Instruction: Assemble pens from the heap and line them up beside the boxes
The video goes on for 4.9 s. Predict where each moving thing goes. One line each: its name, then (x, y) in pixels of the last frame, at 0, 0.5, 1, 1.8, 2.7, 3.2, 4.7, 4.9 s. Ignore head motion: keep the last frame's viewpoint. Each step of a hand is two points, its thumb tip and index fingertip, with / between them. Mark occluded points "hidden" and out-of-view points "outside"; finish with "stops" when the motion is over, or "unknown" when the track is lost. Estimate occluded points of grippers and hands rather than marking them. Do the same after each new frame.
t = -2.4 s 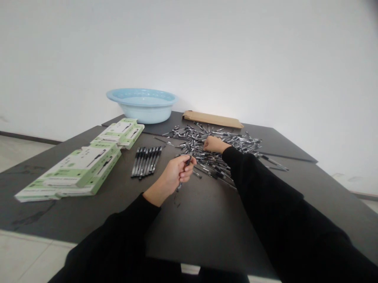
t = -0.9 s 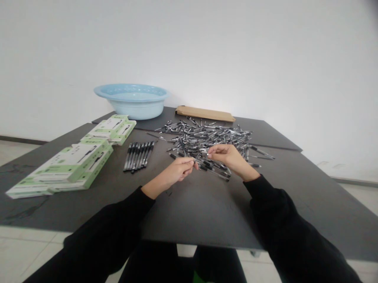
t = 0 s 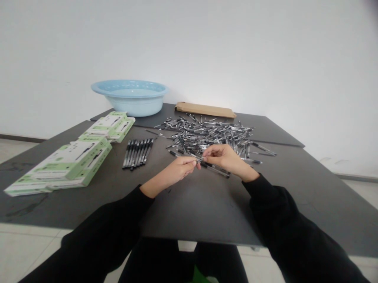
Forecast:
black and clear pen: (188, 165) (188, 165) (191, 166) (184, 172) stops

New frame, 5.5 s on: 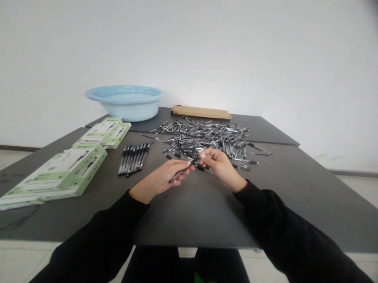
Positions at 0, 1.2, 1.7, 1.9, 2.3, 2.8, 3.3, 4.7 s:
black and clear pen: (182, 171) (166, 160) (167, 161) (166, 160) (167, 159) (170, 161) (171, 161) (188, 166)
clear pen cap: hidden hidden hidden hidden hidden hidden (220, 163) (211, 149)
left hand: (193, 164)/(193, 171) (179, 153)/(180, 157) (179, 153)/(179, 158) (178, 152)/(179, 156) (180, 153)/(180, 157) (182, 155)/(180, 159) (184, 156)/(181, 161) (193, 166)/(194, 173)
right hand: (200, 155)/(200, 158) (251, 129)/(250, 129) (253, 132)/(252, 134) (248, 135)/(247, 135) (229, 155)/(225, 156) (221, 165)/(219, 166) (222, 165)/(220, 166) (212, 152)/(213, 149)

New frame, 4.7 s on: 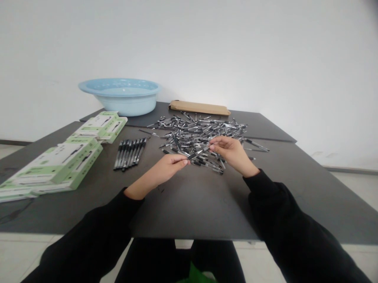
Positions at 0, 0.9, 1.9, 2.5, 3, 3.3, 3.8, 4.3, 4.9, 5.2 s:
black and clear pen: (184, 161) (188, 161) (187, 158) (165, 162) (144, 162) (146, 153) hidden hidden hidden (147, 173)
bunch of capped black pens: (129, 153) (129, 153) (129, 153) (129, 153) (129, 155) (134, 155) (135, 155) (132, 160) (132, 172) (134, 172)
clear pen cap: (208, 145) (203, 154) (200, 151) (172, 148) (148, 147) hidden hidden hidden hidden hidden
left hand: (189, 162)/(190, 168) (191, 163)/(196, 165) (192, 161)/(191, 167) (156, 146)/(162, 150) (117, 159)/(127, 150) (126, 158)/(126, 148) (130, 160)/(127, 151) (136, 172)/(132, 160) (125, 173)/(123, 162) (124, 173)/(124, 165)
right hand: (209, 148)/(210, 144) (204, 154)/(206, 151) (202, 151)/(203, 148) (166, 145)/(174, 156) (144, 151)/(147, 159) (146, 147)/(146, 153) (140, 146)/(143, 135) (135, 162)/(135, 152) (135, 166)/(138, 155) (146, 156)/(142, 155)

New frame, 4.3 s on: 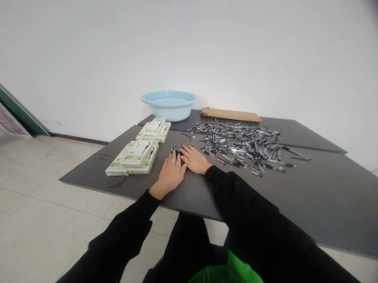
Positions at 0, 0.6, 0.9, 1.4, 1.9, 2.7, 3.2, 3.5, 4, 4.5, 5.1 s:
bunch of capped black pens: (178, 155) (181, 164) (183, 164) (184, 162) stops
left hand: (184, 165)/(179, 155) (179, 164)/(175, 155) (178, 163)/(175, 158) (178, 163)/(177, 158) (181, 164)/(179, 160) (183, 166)/(180, 158) (185, 167)/(181, 157) (187, 168)/(183, 160) (188, 170)/(186, 160) (190, 171)/(188, 160) (188, 168)/(184, 157)
right hand: (182, 157)/(180, 149) (185, 160)/(184, 151) (193, 152)/(189, 152) (197, 157)/(193, 159) (195, 158)/(191, 160) (195, 158)/(191, 160) (196, 157)/(193, 159) (196, 157)/(192, 160) (197, 156)/(193, 159) (197, 155)/(194, 158) (195, 158)/(193, 163)

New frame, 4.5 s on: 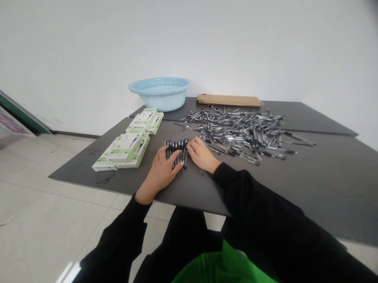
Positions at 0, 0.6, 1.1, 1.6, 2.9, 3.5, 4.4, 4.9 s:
black and clear pen: (186, 156) (186, 156) (186, 156) hidden hidden hidden (183, 146) (183, 146)
bunch of capped black pens: (176, 154) (176, 154) (176, 154) (177, 155) (172, 149) stops
left hand: (181, 163)/(180, 152) (179, 161)/(175, 150) (178, 160)/(176, 149) (177, 157)/(177, 146) (169, 148)/(169, 139) (197, 139)/(200, 134) (196, 135)/(200, 140) (204, 131)/(207, 138)
right hand: (188, 146)/(186, 150) (186, 150)/(185, 155) (189, 148)/(187, 153) (181, 154)/(180, 141) (175, 146)/(176, 136) (208, 148)/(208, 148) (213, 142)/(213, 142) (208, 141)/(206, 143)

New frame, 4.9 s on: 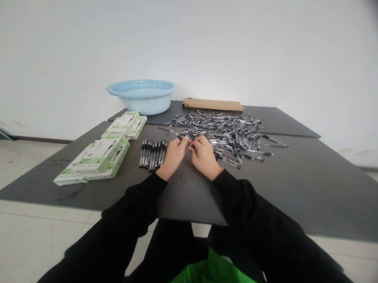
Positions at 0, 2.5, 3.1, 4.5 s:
clear pen barrel with black grip: (182, 139) (184, 141) (190, 154) (189, 156)
uncapped pen with black grip: (194, 147) (215, 174) stops
left hand: (187, 136)/(190, 144) (194, 138)/(193, 146) (203, 150)/(206, 158) (201, 148)/(203, 160)
right hand: (192, 147)/(190, 148) (202, 129)/(198, 135) (224, 120)/(216, 135) (225, 120)/(217, 135)

